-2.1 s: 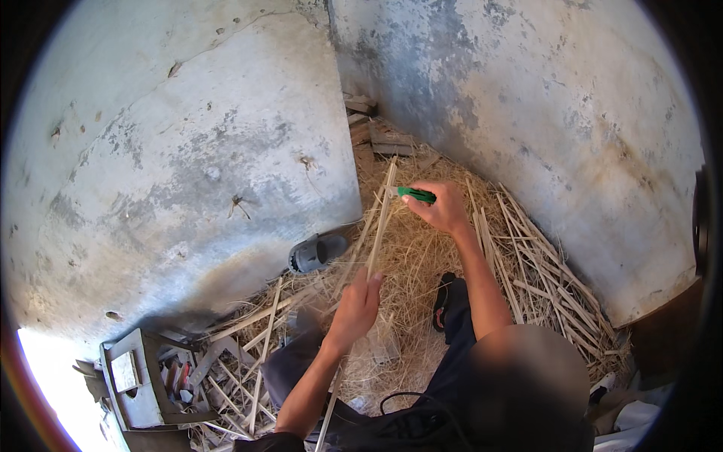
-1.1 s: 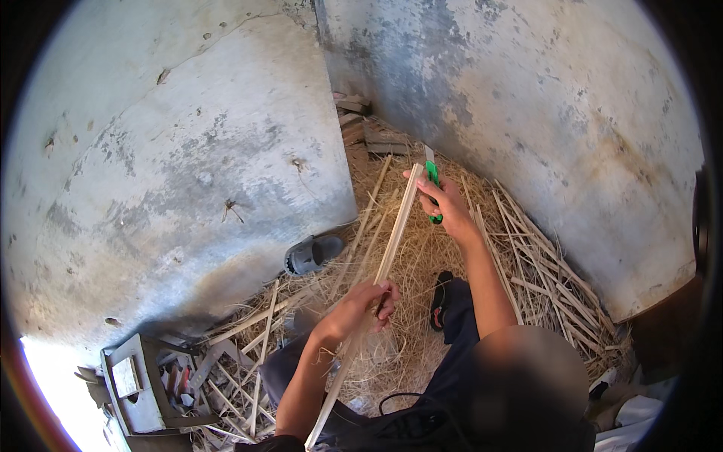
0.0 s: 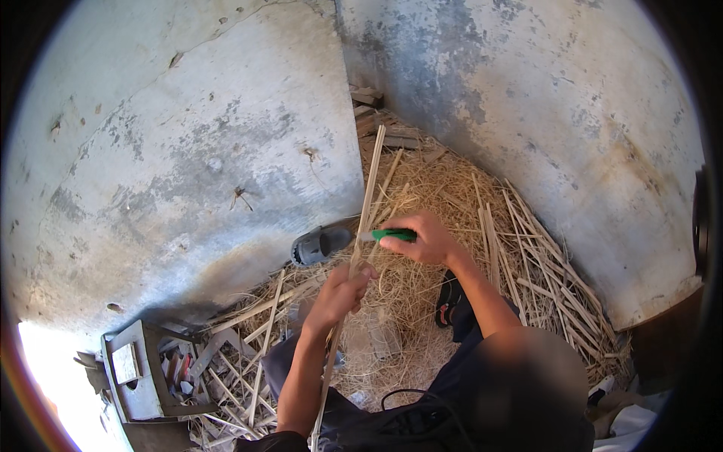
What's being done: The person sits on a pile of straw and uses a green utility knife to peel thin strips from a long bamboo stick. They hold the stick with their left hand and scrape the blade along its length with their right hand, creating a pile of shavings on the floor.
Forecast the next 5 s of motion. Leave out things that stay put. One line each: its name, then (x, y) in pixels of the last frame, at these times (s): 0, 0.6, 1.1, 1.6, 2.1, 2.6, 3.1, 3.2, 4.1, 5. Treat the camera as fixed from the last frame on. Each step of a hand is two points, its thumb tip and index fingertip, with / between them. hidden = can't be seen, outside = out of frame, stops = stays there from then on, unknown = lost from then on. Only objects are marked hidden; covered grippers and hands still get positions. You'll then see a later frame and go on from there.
long bamboo stick: (350, 277) (351, 276) (349, 274) (348, 275) (350, 275) (351, 276) (352, 276) (352, 276) (374, 283) (347, 270)
green utility knife: (391, 235) (387, 242) (385, 233) (386, 227) (388, 224) (392, 223) (393, 220) (393, 220) (436, 182) (383, 235)
left hand: (365, 270)/(372, 278) (365, 270)/(372, 277) (363, 268)/(365, 274) (362, 266)/(360, 270) (362, 267)/(358, 272) (363, 270)/(360, 273) (363, 270)/(361, 274) (363, 271)/(361, 274) (384, 274)/(372, 290) (351, 252)/(354, 277)
right hand: (384, 242)/(383, 233) (381, 254)/(381, 240) (379, 244)/(381, 232) (379, 237)/(383, 224) (381, 234)/(384, 221) (385, 231)/(386, 217) (385, 228)/(387, 215) (385, 228)/(387, 215) (429, 183)/(431, 183) (377, 242)/(378, 233)

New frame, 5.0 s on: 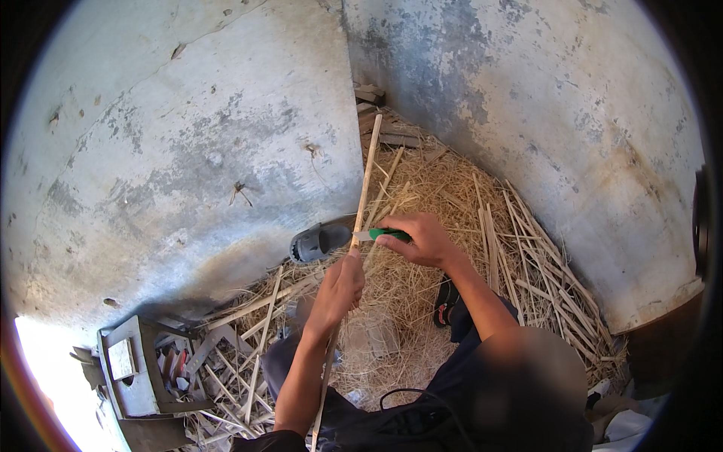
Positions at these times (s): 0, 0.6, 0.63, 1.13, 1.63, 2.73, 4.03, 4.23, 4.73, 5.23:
long bamboo stick: (348, 269) (345, 269) (346, 269) (347, 270) (354, 271) (402, 290) (381, 279) (382, 278) (370, 276) (353, 275)
green utility knife: (385, 234) (378, 237) (379, 237) (380, 231) (390, 216) (475, 163) (440, 185) (441, 185) (438, 185) (384, 236)
left hand: (352, 250)/(355, 276) (353, 253)/(355, 273) (353, 253)/(355, 272) (355, 254)/(355, 271) (363, 259)/(362, 277) (404, 286)/(395, 304) (389, 270)/(385, 263) (390, 269)/(383, 262) (378, 263)/(379, 260) (371, 260)/(363, 251)
right hand: (379, 241)/(380, 232) (371, 245)/(375, 230) (371, 244)/(375, 229) (372, 239)/(377, 226) (384, 216)/(388, 207) (466, 158)/(465, 165) (414, 186)/(414, 186) (415, 187)/(415, 186) (417, 185)/(411, 187) (377, 244)/(380, 235)

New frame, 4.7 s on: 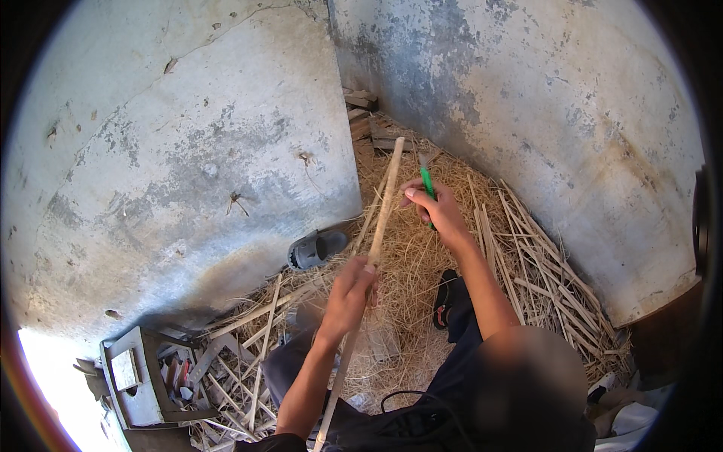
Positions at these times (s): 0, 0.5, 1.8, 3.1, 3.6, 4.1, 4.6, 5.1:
long bamboo stick: (366, 280) (348, 280) (345, 279) (345, 280) (357, 283) (364, 287) stops
green utility knife: (429, 188) (378, 241) (373, 242) (376, 227) (395, 199) (414, 181) (425, 174) (459, 164)
left hand: (373, 267)/(374, 264) (366, 264)/(358, 256) (358, 262)/(350, 254) (357, 262)/(351, 255) (371, 266)/(365, 263) (376, 274)/(369, 272) (384, 280)/(374, 280) (378, 275)/(375, 255)
right hand: (409, 189)/(403, 191) (371, 248)/(375, 239) (364, 253)/(368, 237) (364, 238)/(373, 224) (385, 207)/(394, 197) (403, 186)/(410, 182) (415, 175)/(421, 170) (450, 161)/(455, 161)

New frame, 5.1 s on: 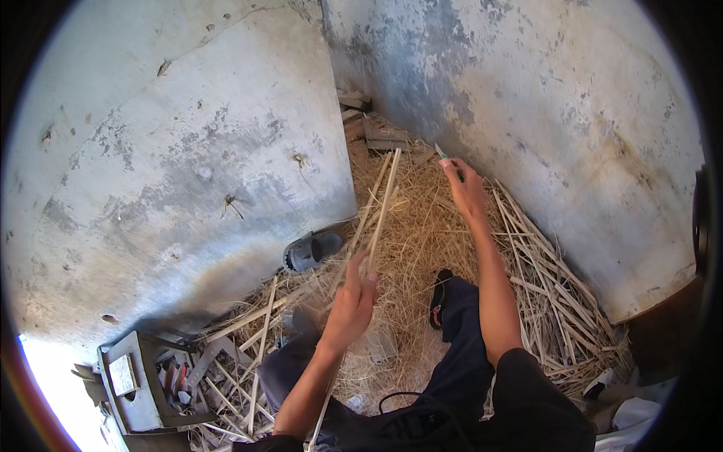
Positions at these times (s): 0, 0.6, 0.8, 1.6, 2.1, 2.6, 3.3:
long bamboo stick: (363, 288) (365, 285) (364, 286) (358, 285) (347, 279) stops
green utility knife: (452, 164) (419, 183) (419, 182) (414, 188) (375, 251) (375, 250) (377, 237)
left hand: (372, 277)/(369, 256) (380, 278)/(375, 243) (382, 279)/(374, 243) (374, 277)/(367, 291) (365, 271)/(360, 274) (359, 268)/(357, 269) (359, 268)/(357, 278)
right hand: (443, 161)/(448, 161) (399, 186)/(396, 177) (393, 189)/(393, 180) (398, 193)/(392, 187) (369, 260)/(369, 247) (367, 260)/(369, 245) (369, 244)/(372, 230)

